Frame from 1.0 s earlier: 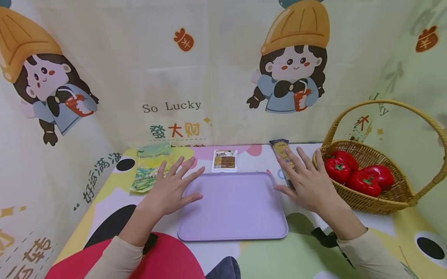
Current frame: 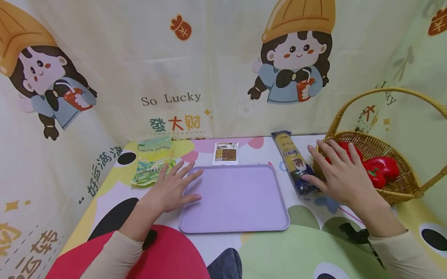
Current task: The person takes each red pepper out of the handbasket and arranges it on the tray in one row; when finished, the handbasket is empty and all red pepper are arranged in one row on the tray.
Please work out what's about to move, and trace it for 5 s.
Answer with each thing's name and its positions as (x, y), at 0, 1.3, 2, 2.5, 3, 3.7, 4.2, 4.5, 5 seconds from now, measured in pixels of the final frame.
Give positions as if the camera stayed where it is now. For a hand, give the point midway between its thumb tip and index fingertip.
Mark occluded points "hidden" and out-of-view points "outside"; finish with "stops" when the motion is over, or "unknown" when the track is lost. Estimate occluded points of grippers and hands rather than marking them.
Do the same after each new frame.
red bell pepper: (374, 177) (374, 177) (374, 177) (374, 177) (361, 171) (358, 170) (356, 163) (354, 160) (337, 154)
left hand: (200, 186) (192, 199) (186, 204) stops
right hand: (310, 165) (354, 163) (362, 169) (366, 171) (362, 173) (365, 172) (363, 159) (363, 155) (345, 152)

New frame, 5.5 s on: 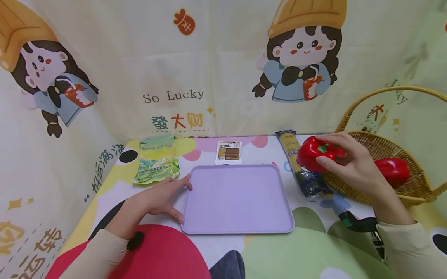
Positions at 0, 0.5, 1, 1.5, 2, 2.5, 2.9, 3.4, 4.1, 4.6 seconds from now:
red bell pepper: (316, 154) (293, 154) (276, 155) (256, 159) (240, 160) (226, 164) (216, 166) (210, 166) (203, 169) (202, 168)
right hand: (321, 151) (297, 151) (277, 153) (257, 157) (239, 160) (224, 163) (214, 165) (207, 165) (200, 168) (203, 167)

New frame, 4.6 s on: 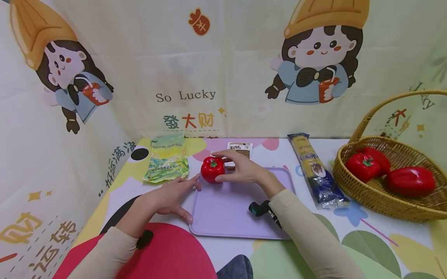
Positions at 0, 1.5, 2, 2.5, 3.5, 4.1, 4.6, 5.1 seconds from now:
right hand: (213, 168) (233, 166) (245, 169) (261, 170) (297, 176) (325, 166) (342, 168) (362, 163)

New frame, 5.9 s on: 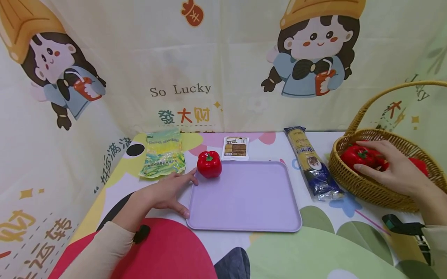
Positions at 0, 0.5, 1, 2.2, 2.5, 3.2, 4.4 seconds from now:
red bell pepper: (358, 157) (356, 158) (356, 159) (363, 154) (354, 155) (326, 156) (282, 154)
right hand: (360, 157) (358, 160) (357, 162) (362, 153) (353, 155) (327, 156) (280, 158)

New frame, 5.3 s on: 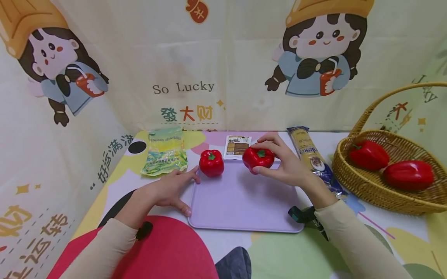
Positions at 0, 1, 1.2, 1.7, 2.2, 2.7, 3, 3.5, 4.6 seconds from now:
red bell pepper: (258, 158) (241, 160) (240, 160) (239, 159) (237, 160) (235, 160) (234, 158) (230, 158) (233, 160)
right hand: (254, 161) (236, 160) (235, 159) (234, 161) (232, 161) (232, 156) (235, 159) stops

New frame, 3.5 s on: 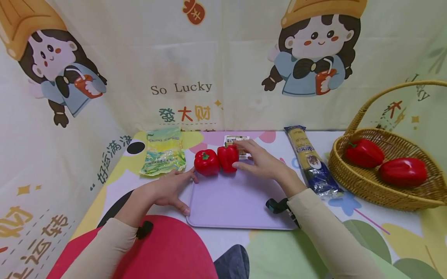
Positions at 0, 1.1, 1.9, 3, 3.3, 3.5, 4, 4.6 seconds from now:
right hand: (233, 155) (233, 158) (232, 157) (242, 157) (253, 157) (259, 159) (276, 157) (297, 158)

